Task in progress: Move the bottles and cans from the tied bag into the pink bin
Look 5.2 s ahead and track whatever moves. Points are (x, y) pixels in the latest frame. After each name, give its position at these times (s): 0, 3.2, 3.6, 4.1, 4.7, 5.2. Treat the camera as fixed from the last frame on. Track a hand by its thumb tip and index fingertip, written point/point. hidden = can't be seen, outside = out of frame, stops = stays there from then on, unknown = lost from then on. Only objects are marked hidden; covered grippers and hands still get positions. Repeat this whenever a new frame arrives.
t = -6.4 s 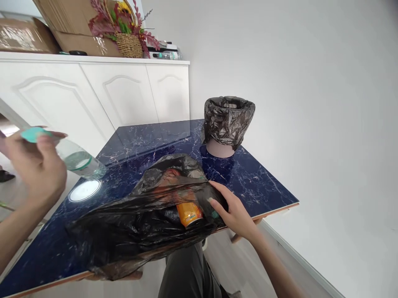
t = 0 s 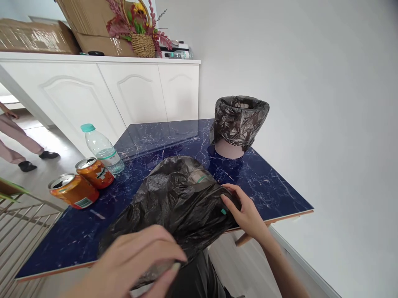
black plastic bag: (174, 207) (176, 216) (181, 223) (199, 234) (218, 245) (223, 243)
left hand: (177, 267)/(194, 262) (123, 263)/(128, 228) (105, 237)/(111, 228) unknown
right hand: (224, 196)/(222, 188) (226, 196)/(222, 189) (257, 186)/(254, 173) unknown

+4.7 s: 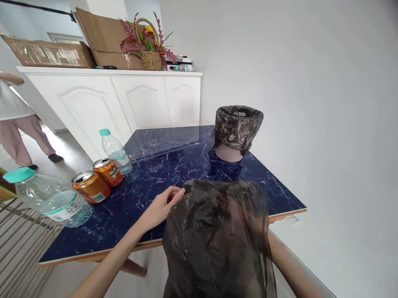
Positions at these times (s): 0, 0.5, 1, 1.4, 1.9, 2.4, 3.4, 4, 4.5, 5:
black plastic bag: (218, 236) (222, 234) (181, 223) (178, 215) (183, 205) (181, 198) (181, 195) (186, 199) (208, 202) (194, 198)
left hand: (182, 193)/(184, 195) (196, 201)/(193, 208) (146, 180)/(145, 185) (146, 181)/(145, 178) (160, 176)/(161, 168) (164, 190)/(163, 175) (158, 198)/(158, 181) (158, 222)/(164, 201) (159, 218)/(167, 221) (151, 213)/(151, 194)
right hand: (228, 218)/(224, 208) (240, 217)/(238, 207) (244, 202)/(236, 189) (190, 202)/(192, 184) (193, 190)/(194, 175) (209, 235)/(188, 220) (198, 210)/(199, 192) (250, 223)/(231, 217) (230, 208)/(229, 186) (191, 195)/(187, 179)

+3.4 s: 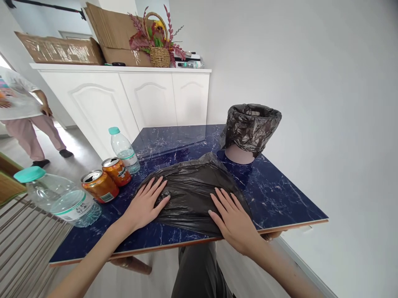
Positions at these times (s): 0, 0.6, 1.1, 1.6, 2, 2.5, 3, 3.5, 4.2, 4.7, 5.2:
black plastic bag: (192, 197) (199, 202) (223, 207) (206, 201) (206, 195) (203, 198) (207, 208) (222, 202) (218, 202) (216, 203) (219, 208)
left hand: (168, 199)/(167, 181) (169, 225)/(175, 203) (170, 221)/(178, 224) (162, 215)/(162, 195) (158, 218)/(163, 195) (161, 209)/(155, 210) (154, 215)/(142, 207) (202, 223)/(206, 204) (222, 220)/(223, 197) (218, 225)/(219, 199) (198, 247)/(204, 210)
right hand: (210, 214)/(210, 194) (269, 232)/(248, 225) (253, 218)/(257, 195) (202, 197)/(198, 180) (218, 181)/(214, 170) (220, 179)/(216, 169) (201, 190)/(189, 180) (207, 193)/(201, 186) (208, 192)/(204, 179) (211, 198)/(206, 183) (232, 237)/(214, 225)

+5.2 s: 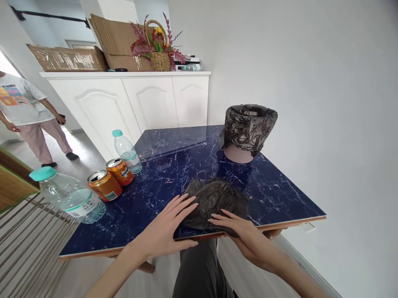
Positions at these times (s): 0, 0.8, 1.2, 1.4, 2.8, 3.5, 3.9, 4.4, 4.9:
black plastic bag: (215, 204) (222, 204) (220, 204) (219, 204) (269, 180) (265, 177) stops
left hand: (196, 242)/(201, 207) (211, 214)/(218, 191) (211, 218)/(212, 191) (209, 216)/(210, 190) (202, 206)/(197, 186) (184, 199)/(181, 184) (183, 198)/(180, 185) unknown
right hand: (228, 232)/(211, 221) (210, 215)/(205, 193) (211, 214)/(206, 195) (210, 216)/(207, 197) (262, 181)/(264, 172) (229, 193)/(224, 193) (224, 193)/(222, 197) stops

